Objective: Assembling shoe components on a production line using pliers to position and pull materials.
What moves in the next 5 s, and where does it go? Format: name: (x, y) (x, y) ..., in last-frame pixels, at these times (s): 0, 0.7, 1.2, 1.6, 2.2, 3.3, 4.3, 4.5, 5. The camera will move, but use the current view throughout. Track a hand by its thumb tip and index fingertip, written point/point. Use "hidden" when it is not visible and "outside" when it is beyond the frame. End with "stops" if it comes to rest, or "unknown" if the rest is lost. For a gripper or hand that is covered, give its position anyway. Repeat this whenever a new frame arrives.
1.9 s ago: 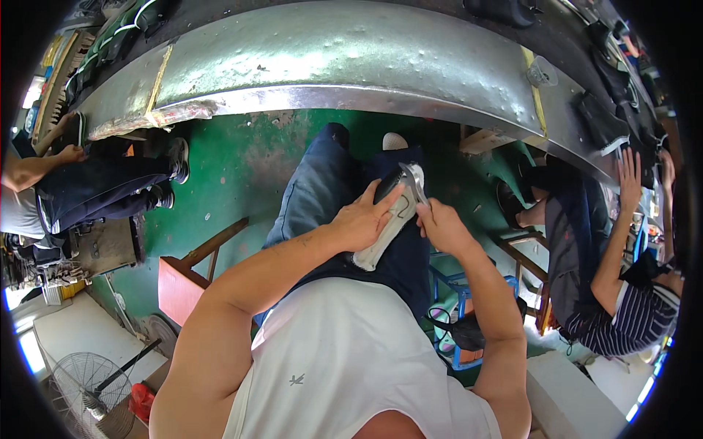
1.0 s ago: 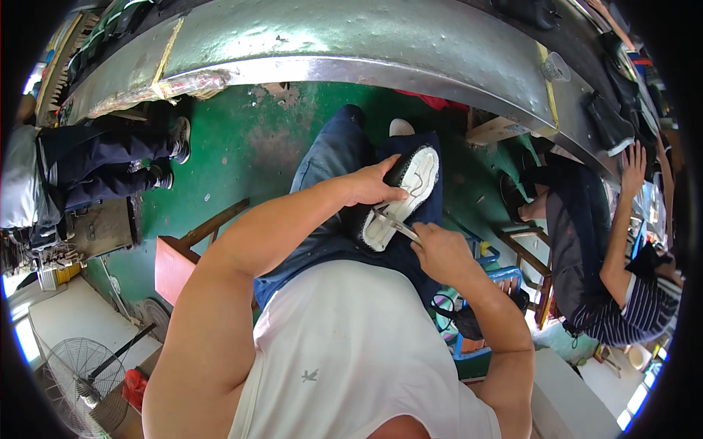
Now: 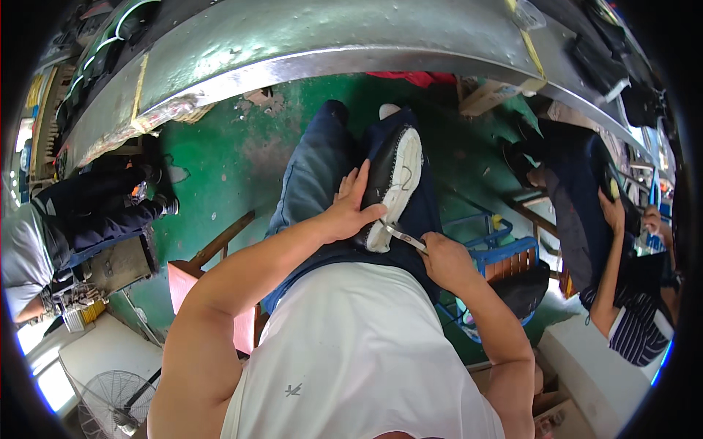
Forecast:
metal lasting pliers: (406, 238) (428, 211) (452, 206) (424, 220) (434, 223) stops
black ankle boot on a last: (392, 189) (401, 191) (383, 170) (347, 114) (383, 169) (368, 221) outside stops
left hand: (384, 210)/(367, 161) (388, 234)/(369, 177) (381, 151)/(392, 133) (314, 79)/(369, 75) (334, 129)/(384, 130) (362, 193)/(364, 160) outside outside outside
right hand: (422, 254)/(428, 245) (421, 242)/(426, 241) (435, 239)/(434, 244) (416, 255)/(425, 231) (436, 139)/(400, 106) (412, 194)/(380, 183) outside stops

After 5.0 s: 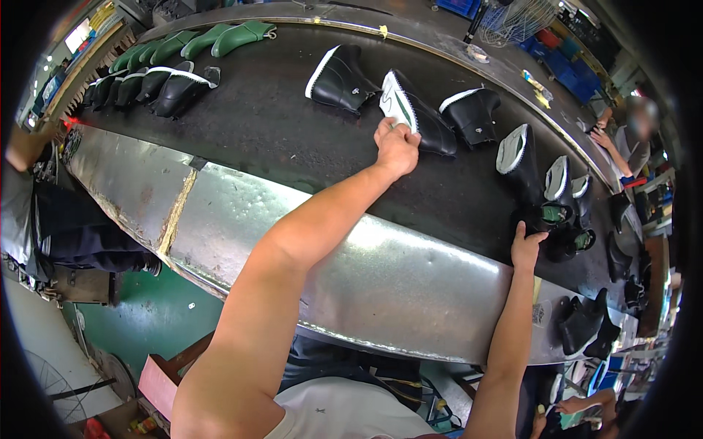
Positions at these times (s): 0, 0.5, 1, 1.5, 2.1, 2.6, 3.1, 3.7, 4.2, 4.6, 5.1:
metal lasting pliers: (398, 386) (398, 386) (398, 386) (393, 390) (388, 394) (387, 365) (396, 361) (393, 358) (420, 351) (401, 342) (386, 376)
black ankle boot on a last: (539, 218) (558, 239) stops
black ankle boot on a last: (415, 114) (406, 339) (366, 437) (326, 436) (352, 423) (350, 424) (353, 415) (357, 411) (360, 402) (355, 411) (370, 413)
left hand: (415, 134)/(406, 140) (322, 285)/(320, 298) (309, 434)/(317, 432) (261, 375)/(295, 363) (370, 398)/(378, 370) (363, 395)/(372, 371) (365, 388)/(375, 366) (378, 383)/(384, 362) (354, 393)/(348, 367) (336, 406)/(347, 376) (352, 419)/(349, 382)
right hand: (521, 222)/(548, 234) (515, 259)/(465, 254) (427, 404)/(399, 397) outside/(335, 429) outside/(400, 437) outside/(369, 431) (380, 428)/(373, 422) (389, 423)/(397, 419) (384, 411)/(395, 405) (374, 408)/(378, 396) outside/(385, 429)

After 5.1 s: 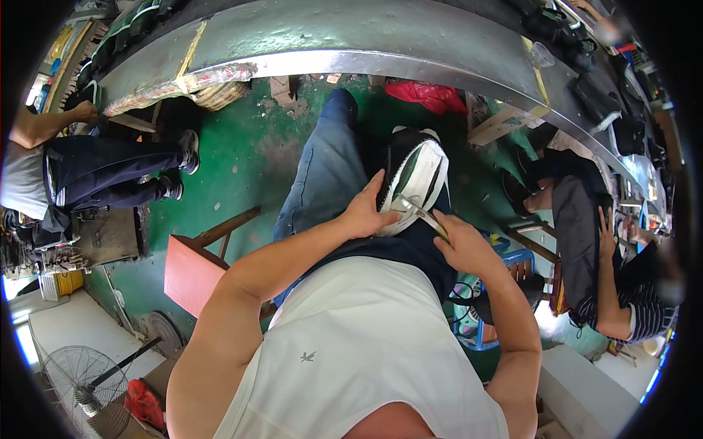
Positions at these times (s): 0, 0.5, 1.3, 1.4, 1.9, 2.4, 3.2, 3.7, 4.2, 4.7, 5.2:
metal lasting pliers: (426, 218) (404, 196) (415, 176) (416, 175) (430, 148) (417, 166) (455, 204) (444, 206) (438, 197) (434, 189) (414, 197)
black ankle boot on a last: (411, 183) (394, 186) (397, 177) (398, 174) (401, 172) (400, 176) (404, 143) (408, 185) (411, 186) (412, 181) (400, 168)
left hand: (395, 217)/(379, 171) (370, 180)/(379, 179) (376, 173)/(372, 165) (376, 174)/(371, 163) (394, 184)/(399, 160) (385, 196)/(367, 171) (408, 149)/(398, 102) (390, 161)/(401, 175) (390, 177)/(390, 170) (393, 182)/(391, 169) (396, 165)/(381, 148)
right hand: (439, 240)/(437, 217) (426, 215)/(430, 211) (433, 189)/(431, 169) (432, 193)/(431, 179) (438, 164)/(444, 176) (428, 182)/(434, 194) (446, 226)/(442, 218) (451, 233)/(448, 217) (460, 224)/(451, 201) (458, 211)/(456, 198) (408, 215)/(412, 212)

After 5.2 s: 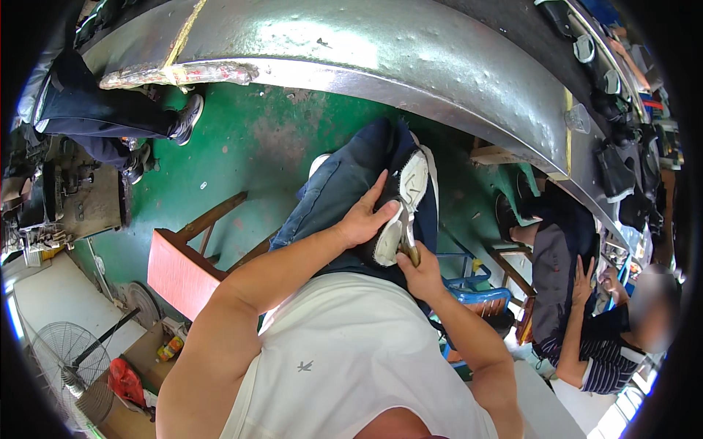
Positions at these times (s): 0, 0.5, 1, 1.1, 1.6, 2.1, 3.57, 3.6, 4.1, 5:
metal lasting pliers: (409, 236) (429, 219) (421, 224) (425, 226) (455, 191) (424, 213) (434, 224) (435, 222) (441, 204) (436, 221)
black ankle boot on a last: (401, 203) (410, 206) (416, 207) (419, 208) (421, 209) (417, 208) outside outside outside outside
left hand: (397, 203)/(384, 174) (402, 210)/(391, 173) (400, 212)/(411, 178) (405, 214)/(419, 183) (409, 212)/(422, 190) (407, 214)/(389, 172) outside outside outside outside
right hand: (399, 255)/(404, 249) (429, 242)/(429, 238) (413, 236)/(408, 240) (423, 239)/(412, 243) (459, 203)/(446, 213) (429, 231)/(430, 231) (441, 233)/(424, 243) (440, 230)/(423, 240) (446, 214)/(430, 223) (438, 233)/(420, 243)

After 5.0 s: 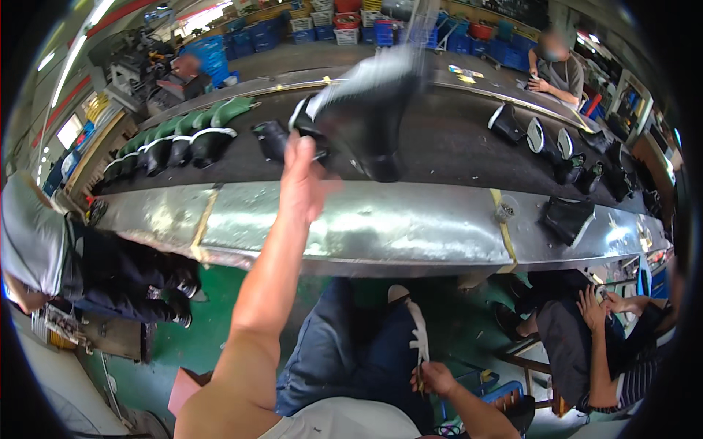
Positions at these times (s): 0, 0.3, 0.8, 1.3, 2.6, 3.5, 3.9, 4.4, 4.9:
metal lasting pliers: (421, 353) (420, 362) (437, 368) (398, 378) (345, 361) (404, 332) (410, 368) (393, 376) (422, 365)
black ankle boot on a last: (368, 110) (307, 358) (369, 367) (339, 369) (297, 367) (368, 359) (377, 357) (379, 355) (366, 352)
left hand: (303, 137)/(311, 132) (284, 354)/(313, 304) (390, 365)/(384, 322) (353, 342)/(359, 313) (304, 330)/(305, 313) (363, 347)/(359, 338) (377, 370)/(364, 335) (381, 382)/(362, 341) (361, 374)/(358, 330)
right hand: (424, 362)/(412, 374) (411, 384)/(424, 376) (426, 380)/(426, 380) (402, 401)/(397, 383) (358, 380)/(352, 366) (384, 354)/(397, 346) (412, 385)/(411, 376) (417, 384)/(411, 369) (431, 386)/(426, 365)

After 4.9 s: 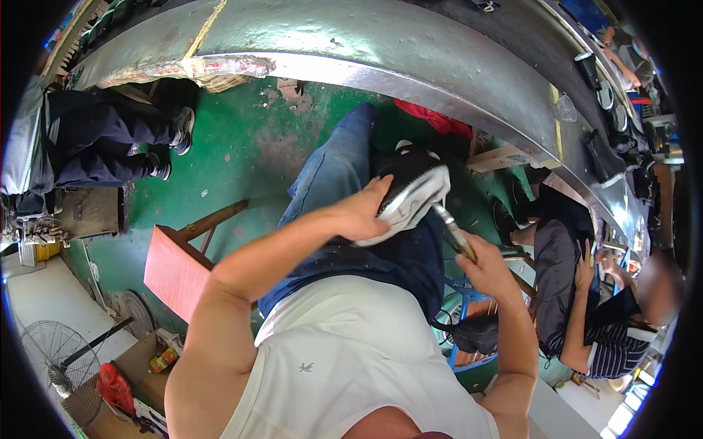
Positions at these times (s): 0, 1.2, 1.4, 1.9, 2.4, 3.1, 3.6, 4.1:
metal lasting pliers: (454, 230) (429, 251) (431, 253) (477, 272) (449, 243) (489, 228) (432, 244) (428, 228)
black ankle boot on a last: (404, 198) (382, 225) (384, 225) (379, 221) (383, 225) (399, 193) (409, 207) (402, 204)
left hand: (381, 227)/(386, 171) (372, 245)/(384, 202) (372, 245)/(385, 203) (371, 242)/(381, 200) (375, 245)/(385, 203) (404, 201)/(390, 169) (398, 242)/(381, 190) (390, 237)/(376, 189)
right hand: (460, 259)/(458, 232) (446, 282)/(459, 286) (445, 281)/(455, 286) (494, 301)/(491, 288) (469, 270)/(472, 265) (482, 265)/(479, 250) (439, 274)/(438, 252) (442, 261)/(436, 238)

